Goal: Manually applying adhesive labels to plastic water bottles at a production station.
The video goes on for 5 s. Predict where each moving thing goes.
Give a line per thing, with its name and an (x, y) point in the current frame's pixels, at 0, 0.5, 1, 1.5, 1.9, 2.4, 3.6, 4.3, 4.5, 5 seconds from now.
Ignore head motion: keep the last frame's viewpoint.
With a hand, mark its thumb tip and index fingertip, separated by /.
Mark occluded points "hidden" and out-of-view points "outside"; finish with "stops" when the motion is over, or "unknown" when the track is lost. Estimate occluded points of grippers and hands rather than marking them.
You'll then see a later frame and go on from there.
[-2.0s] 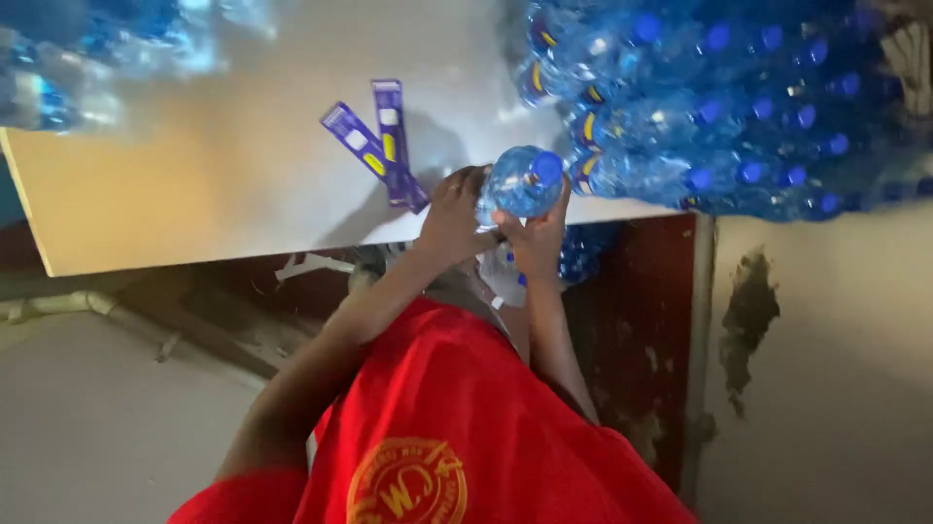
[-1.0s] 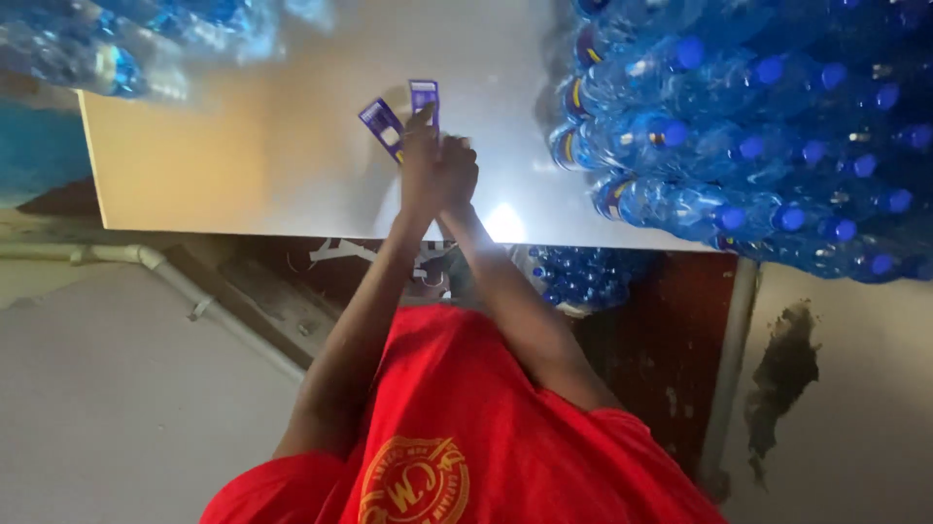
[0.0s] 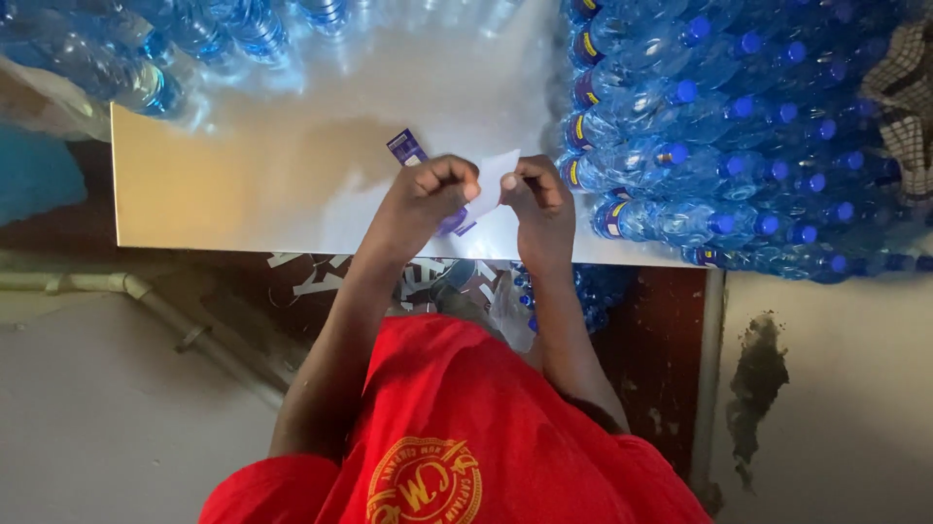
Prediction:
purple adhesive label: (485, 182) (464, 186) (380, 171) (404, 190) (453, 150) (605, 142) (324, 203) (357, 237) stops
left hand: (474, 190)/(482, 195) (410, 172)/(418, 176) (360, 176)/(357, 164) (322, 184)/(310, 193) (409, 204)/(378, 156) (325, 303)/(310, 319) (368, 223)/(329, 203) (330, 235)/(339, 257) (325, 238)/(336, 261) (322, 235)/(331, 256)
right hand: (515, 177)/(511, 173) (472, 193)/(490, 167) (421, 207)/(413, 182) (444, 177)/(446, 175) (459, 177)/(457, 164) (676, 162)/(668, 136) (379, 193)/(387, 188) (399, 209)/(400, 222) (403, 213)/(403, 223) (405, 216)/(408, 225)

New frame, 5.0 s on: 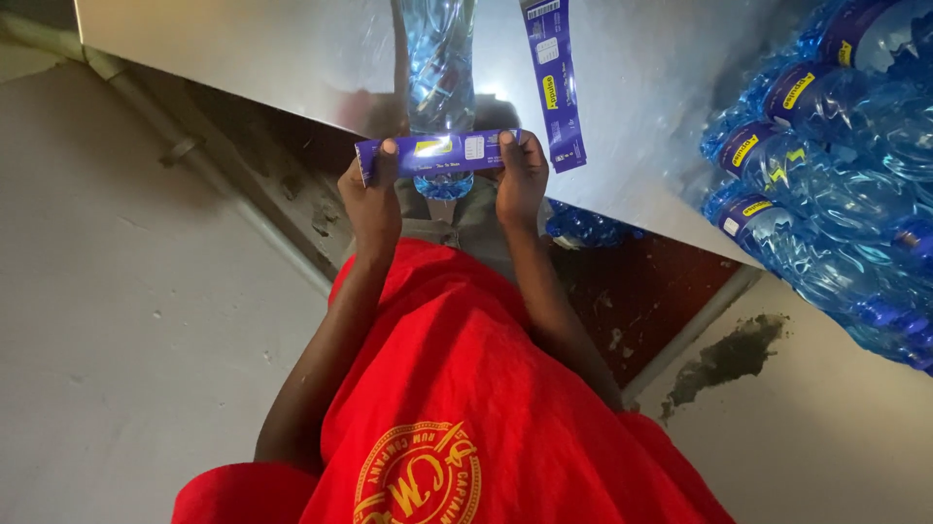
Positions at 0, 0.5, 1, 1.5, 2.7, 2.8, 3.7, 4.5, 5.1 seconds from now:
blue plastic water bottle: (440, 82) (408, 84) (388, 89) (404, 93) (701, 286) (700, 277) (777, 252) stops
purple adhesive label: (439, 153) (394, 148) (388, 151) (389, 146) (609, 272) (620, 266) (713, 209) stops
purple adhesive label: hidden hidden hidden hidden hidden hidden hidden (561, 125) (666, 232)
stack of purple labels: (554, 86) (554, 86) (554, 86) (554, 86) (554, 86) (554, 86) (554, 76) (571, 137) (570, 74)
left hand: (397, 136)/(400, 166) (354, 121)/(368, 123) (361, 137)/(382, 142) (363, 146)/(361, 145) (593, 309)/(648, 205) (613, 268)/(672, 191) (651, 166)/(657, 107) (545, 65)/(587, 59) (646, 214)/(646, 216)
right hand: (506, 131)/(501, 138) (443, 130)/(443, 121) (416, 149)/(420, 115) (384, 47)/(408, 17) (631, 281)/(707, 233) (640, 261)/(742, 259) (586, 128)/(602, 128) (585, 196)/(588, 188) (710, 246)/(700, 235)

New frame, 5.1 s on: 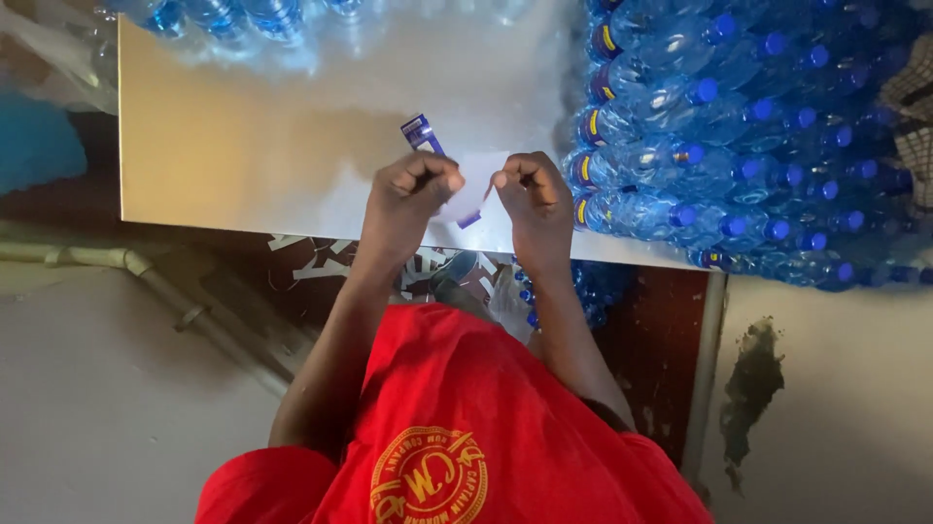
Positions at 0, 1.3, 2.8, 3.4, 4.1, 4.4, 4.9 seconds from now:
purple adhesive label: (477, 180) (427, 177) (468, 179) (341, 161) (364, 228) (368, 224) (366, 218)
left hand: (457, 173)/(462, 178) (412, 170)/(420, 156) (341, 50)/(278, 11) (379, 181)/(350, 164) (340, 221)/(337, 230) (349, 215)/(343, 222) (348, 210)/(341, 220)
right hand: (501, 175)/(500, 176) (431, 168)/(430, 158) (502, 214)/(513, 195) (386, 178)/(409, 150) (405, 205)/(409, 215) (415, 200)/(415, 214) (411, 194)/(413, 209)

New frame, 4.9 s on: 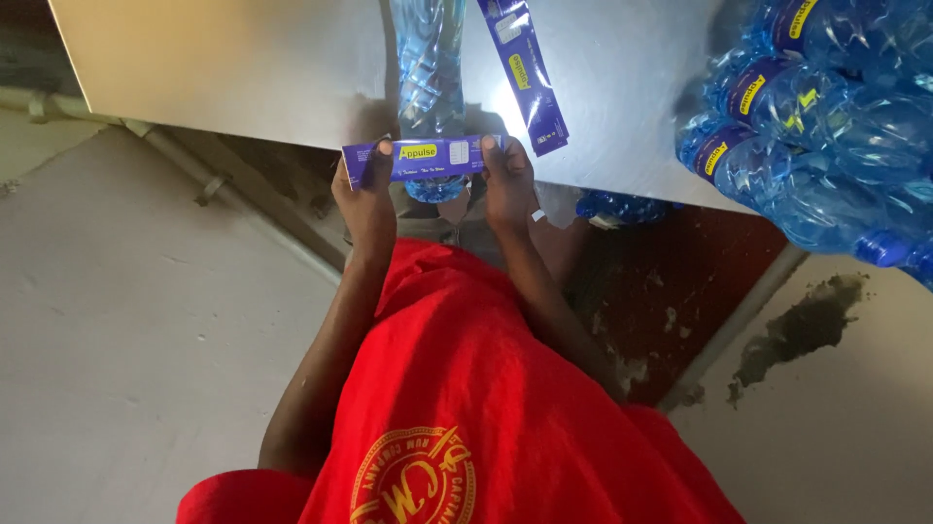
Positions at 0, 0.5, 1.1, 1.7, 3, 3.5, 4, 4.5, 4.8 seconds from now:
blue plastic water bottle: (430, 84) (430, 88) (387, 94) (392, 81) (688, 251) (751, 266) (768, 245) stops
purple adhesive label: (418, 157) (417, 154) (393, 154) (379, 140) hidden hidden hidden (711, 212) (711, 212)
stack of purple labels: (523, 73) (523, 73) (523, 73) (523, 73) (523, 73) (523, 73) (523, 73) (514, 55) (507, 51)
left hand: (394, 139)/(384, 151) (390, 136)/(384, 140) (357, 133)/(367, 136) (348, 133)/(353, 147) (618, 286)/(651, 203) (667, 235)/(664, 185) (667, 237)/(676, 182) (498, 158)/(499, 150) (456, 134)/(457, 124)
right hand: (485, 132)/(484, 149) (471, 128)/(472, 129) (420, 129)/(418, 113) (380, 56)/(392, 35) (606, 251)/(697, 181) (682, 249)/(761, 244) (698, 230)/(762, 228) (521, 107)/(547, 101) (546, 95)/(548, 93)

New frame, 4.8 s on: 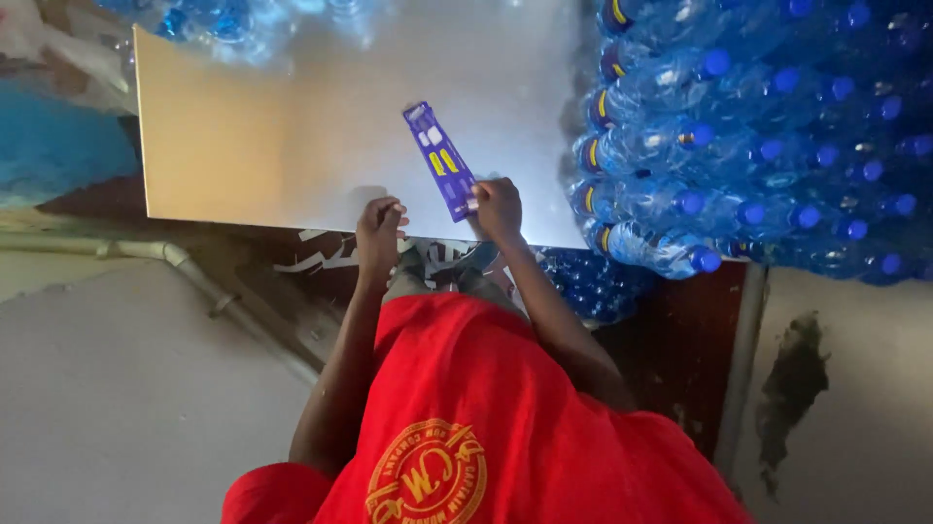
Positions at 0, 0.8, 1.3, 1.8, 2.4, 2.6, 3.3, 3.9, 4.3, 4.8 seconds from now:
purple adhesive label: (445, 160) (440, 152) (454, 203) (529, 231) (393, 221) (408, 239) (429, 264) (597, 151) (564, 143) (512, 131)
white backing paper strip: hidden hidden hidden hidden hidden hidden (354, 280) (363, 145) (340, 290) hidden
left hand: (395, 203)/(398, 200) (421, 149)/(427, 149) (429, 198)/(432, 197) (499, 222)/(501, 224) (362, 214)/(367, 212) (383, 236)/(384, 229) (303, 263)/(321, 261) (273, 216)/(283, 224) (314, 205)/(317, 223) outside
right hand: (470, 186)/(474, 186) (470, 200)/(463, 185) (476, 198)/(477, 201) (513, 246)/(543, 194) (462, 247)/(464, 211) (413, 230)/(413, 209) (473, 244)/(481, 235) (687, 148)/(661, 172) (588, 168)/(591, 174) (562, 161)/(579, 137)

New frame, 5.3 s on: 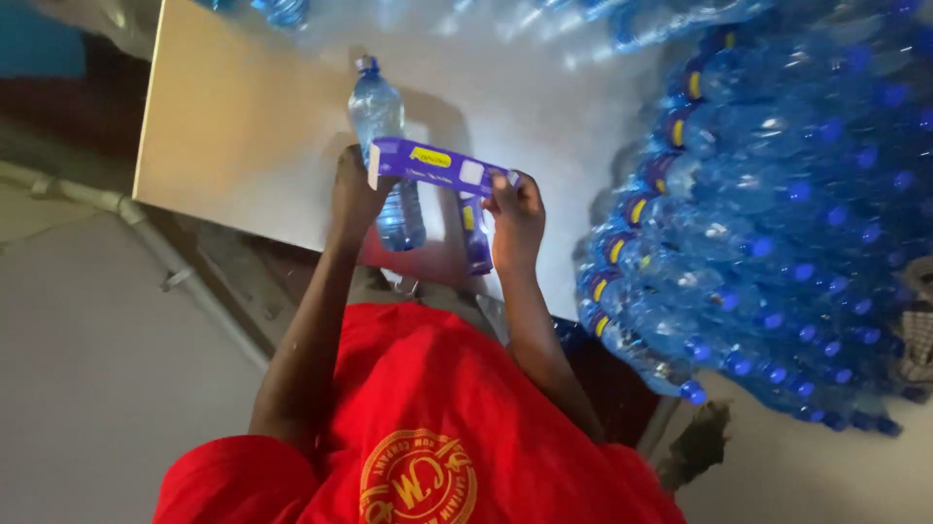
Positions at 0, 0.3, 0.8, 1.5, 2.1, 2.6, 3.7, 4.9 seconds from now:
blue plastic water bottle: (385, 153) (361, 146) (361, 146) (361, 146) (339, 162) (351, 160) (609, 173) (675, 121)
purple adhesive label: (434, 164) (372, 206) (384, 225) (383, 217) (355, 221) (352, 213) hidden (627, 124)
left hand: (398, 170)/(363, 150) (360, 194)/(333, 188) (361, 207)/(359, 224) (350, 196)/(350, 213) (334, 200)/(346, 208) (318, 196)/(319, 213) (569, 204)/(585, 138) (405, 146)/(389, 135)
right hand: (498, 176)/(503, 178) (410, 187)/(416, 199) (429, 194)/(430, 201) (425, 193)/(428, 203) (372, 187)/(363, 187) (346, 129)/(364, 127) (568, 191)/(644, 169) (473, 205)/(478, 204)

